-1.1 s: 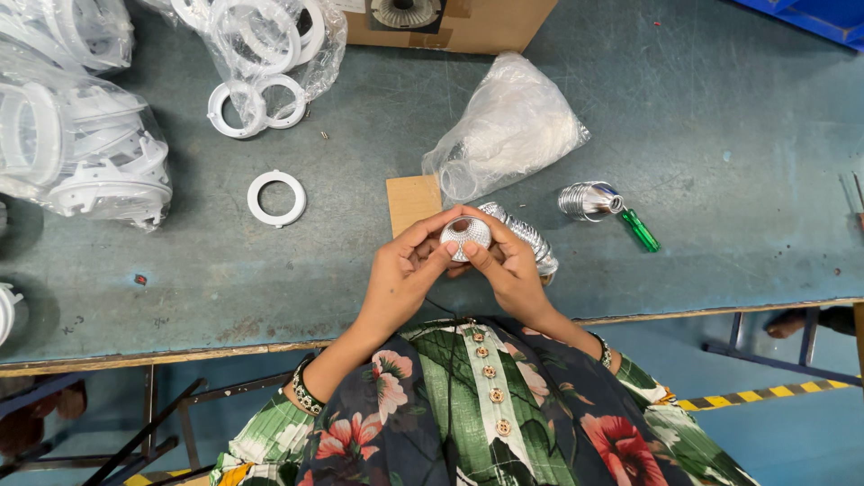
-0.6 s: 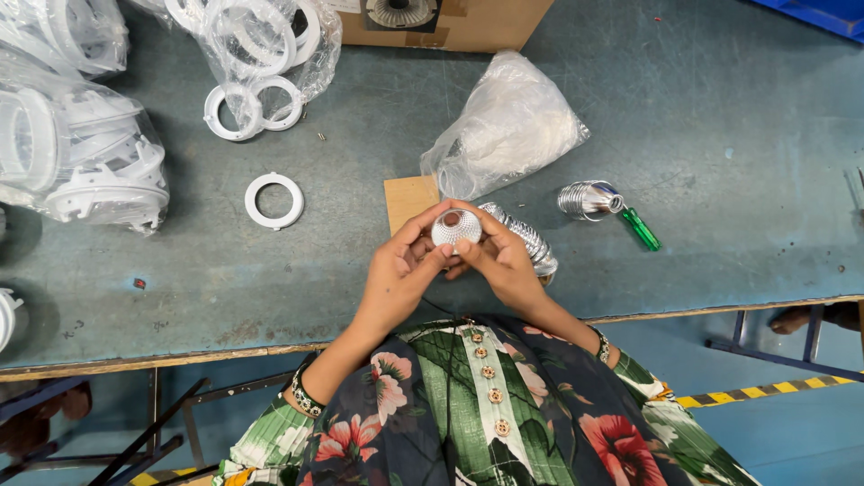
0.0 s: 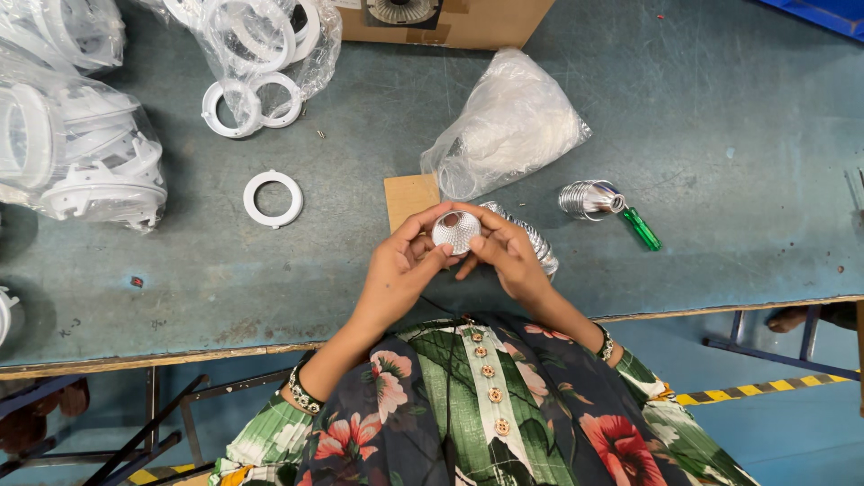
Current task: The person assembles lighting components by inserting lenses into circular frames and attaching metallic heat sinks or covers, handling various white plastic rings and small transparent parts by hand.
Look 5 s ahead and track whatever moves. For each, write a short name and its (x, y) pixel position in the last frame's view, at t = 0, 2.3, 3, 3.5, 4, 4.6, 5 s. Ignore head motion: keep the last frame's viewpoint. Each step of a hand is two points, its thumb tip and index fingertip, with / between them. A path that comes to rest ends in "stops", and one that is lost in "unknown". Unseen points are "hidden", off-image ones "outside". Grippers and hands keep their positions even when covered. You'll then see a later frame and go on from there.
silver faceted reflector cup: (456, 232) hidden hidden hidden outside stops
silver faceted reflector cup: (603, 200) (622, 201) (631, 205) (640, 206) (582, 131) (570, 142) (563, 150)
clear plastic bag of lenses: (510, 124) (510, 124) (510, 124) (514, 125) (516, 114) (529, 116) (534, 119)
right hand: (471, 239)/(454, 207) (604, 210)/(638, 181) (610, 210)/(649, 192) (634, 214)/(642, 181) (605, 128)/(574, 116) (592, 133)/(565, 124) (587, 140)/(558, 135)

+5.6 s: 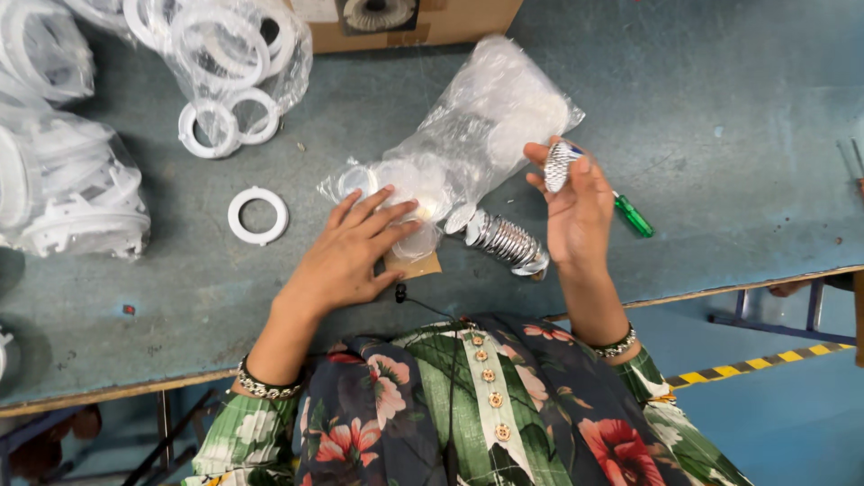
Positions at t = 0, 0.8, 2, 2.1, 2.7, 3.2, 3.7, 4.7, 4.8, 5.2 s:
silver faceted reflector cup: (560, 165) (478, 284) (483, 276) (483, 276) (483, 277) (486, 267) (482, 262) (471, 287) stops
clear round lens: (416, 239) (407, 236) (451, 249) (451, 249) (450, 250) (444, 244) (440, 245) (442, 271) (438, 277) (440, 282)
left hand: (400, 269)/(416, 220) (380, 234)/(372, 221) (428, 262)/(433, 253) (428, 262)/(434, 253) (423, 259)/(431, 253) (421, 247)/(411, 239) (427, 254)/(413, 250) (429, 267)/(418, 254) (430, 271)/(420, 258) (432, 271)/(424, 263)
right hand: (583, 161)/(555, 143) (464, 261)/(453, 255) (466, 253)/(462, 253) (465, 254)/(462, 253) (465, 255)/(462, 254) (455, 256)/(457, 251) (449, 250)/(453, 244) (467, 251)/(433, 249) (462, 258)/(433, 251) (458, 267)/(447, 256)

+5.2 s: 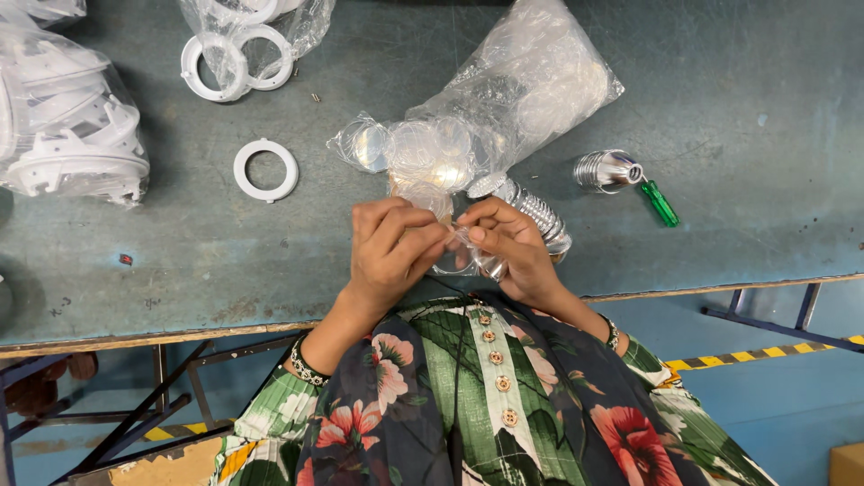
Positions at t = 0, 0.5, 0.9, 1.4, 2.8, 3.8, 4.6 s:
silver faceted reflector cup: (491, 262) (492, 253) (488, 243) (490, 242) (499, 258) (503, 243) (506, 236)
clear round lens: (456, 250) (450, 246) (449, 223) (445, 220) (445, 258) (453, 238) (460, 227)
clear protective film: hidden hidden hidden (441, 225) (413, 260) (400, 263) hidden
left hand: (449, 237)/(442, 228) (449, 233)/(443, 222) (458, 246)/(444, 231) (417, 216)/(413, 216) (414, 229)/(425, 243) (423, 228)/(421, 218) (434, 238)/(429, 228)
right hand: (475, 234)/(465, 223) (464, 239)/(464, 232) (463, 233)/(466, 227) (470, 230)/(473, 228) (472, 264)/(474, 262) (472, 243)/(472, 227) (471, 232)/(482, 217)

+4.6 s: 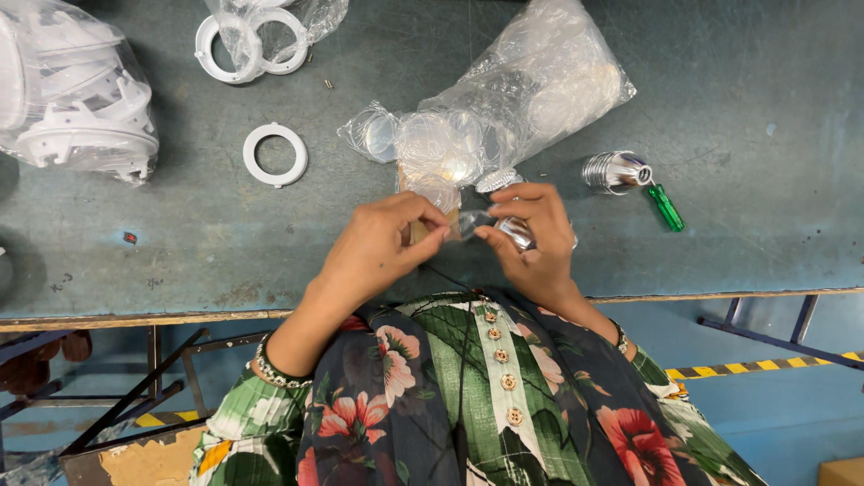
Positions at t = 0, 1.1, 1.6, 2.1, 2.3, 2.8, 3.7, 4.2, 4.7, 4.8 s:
silver faceted reflector cup: (514, 235) (501, 241) (497, 241) (502, 243) (507, 244) (490, 243) (524, 241) (553, 227) (533, 223) (528, 227)
clear round lens: (468, 224) (461, 218) (469, 210) (466, 225) (465, 227) (467, 212) (465, 218) (464, 217) (466, 206) (470, 206)
clear protective film: hidden hidden hidden hidden hidden hidden (479, 218) (490, 210) stops
left hand: (441, 233)/(437, 223) (447, 222)/(434, 213) (459, 228)/(450, 217) (444, 228)/(431, 219) (442, 227)/(429, 218) (450, 220)/(443, 210) (435, 220)/(427, 214) (438, 216)/(428, 213) (449, 224)/(444, 202) (453, 226)/(451, 211)
right hand: (479, 229)/(491, 214) (467, 237)/(466, 238) (465, 229)/(466, 235) (470, 237)/(481, 241) (476, 236)/(485, 237) (462, 227)/(459, 240) (498, 224)/(505, 225) (517, 204)/(528, 206) (491, 215)/(500, 214) (491, 218)/(496, 218)

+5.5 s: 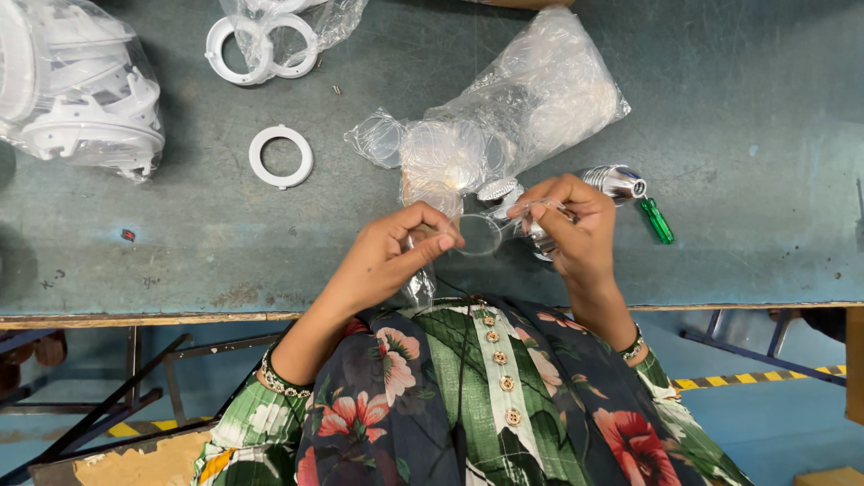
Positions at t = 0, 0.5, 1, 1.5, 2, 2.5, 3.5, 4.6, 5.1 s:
silver faceted reflector cup: (543, 238) (497, 244) (526, 244) (544, 237) (560, 232) (582, 239) (566, 243) (537, 234) (520, 235)
clear plastic bag of lenses: (524, 105) (524, 105) (524, 105) (524, 105) (524, 105) (549, 89) (543, 97) (530, 103) (530, 103)
clear round lens: (477, 235) (475, 236) (479, 227) (477, 230) (520, 210) (546, 218) (533, 222) (507, 234) (518, 233)
clear protective film: (420, 285) (426, 283) (424, 282) (425, 279) (413, 236) (407, 206) (394, 144) stops
clear protective film: (522, 217) (457, 226) (449, 241) (462, 242) (437, 212) (423, 177) (391, 101) stops
left hand: (448, 243)/(450, 238) (452, 237)/(455, 231) (450, 236)/(452, 230) (454, 241)/(453, 235) (431, 182)/(437, 181) (512, 114)/(521, 96) (502, 127)/(514, 104) (506, 265)/(510, 201) (514, 266)/(533, 210)
right hand: (533, 207)/(544, 216) (464, 242)/(469, 238) (476, 260)/(495, 192) (475, 257)/(478, 207) (507, 239)/(529, 183) (530, 242)/(562, 188) (515, 248)/(542, 193) (578, 181)/(539, 183) (533, 182)/(512, 194)

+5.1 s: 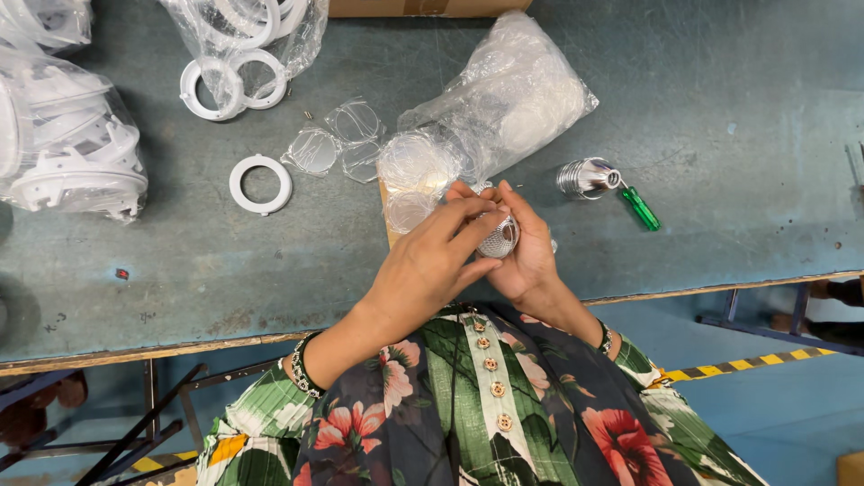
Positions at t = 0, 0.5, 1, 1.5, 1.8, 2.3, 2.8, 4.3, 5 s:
silver faceted reflector cup: (497, 236) (490, 240) (469, 239) (468, 241) (468, 241) (463, 250) (456, 243) (460, 247) (461, 238)
clear round lens: (494, 235) (489, 240) (469, 239) (468, 241) (468, 241) (463, 250) (456, 243) (460, 247) (461, 238)
left hand: (492, 268)/(501, 211) (487, 273)/(501, 223) (470, 270)/(484, 219) (476, 271)/(476, 219) (460, 263)/(463, 207) (439, 252)/(447, 224) (435, 240)/(441, 221) (443, 263)/(452, 224) (445, 252)/(449, 215)
right hand: (507, 184)/(488, 198) (505, 186)/(469, 197) (517, 210)/(465, 208) (503, 231)/(465, 218) (501, 232)/(461, 217) (496, 243)/(462, 219) (463, 263)/(451, 210) (473, 233)/(451, 216) (485, 229)/(457, 209)

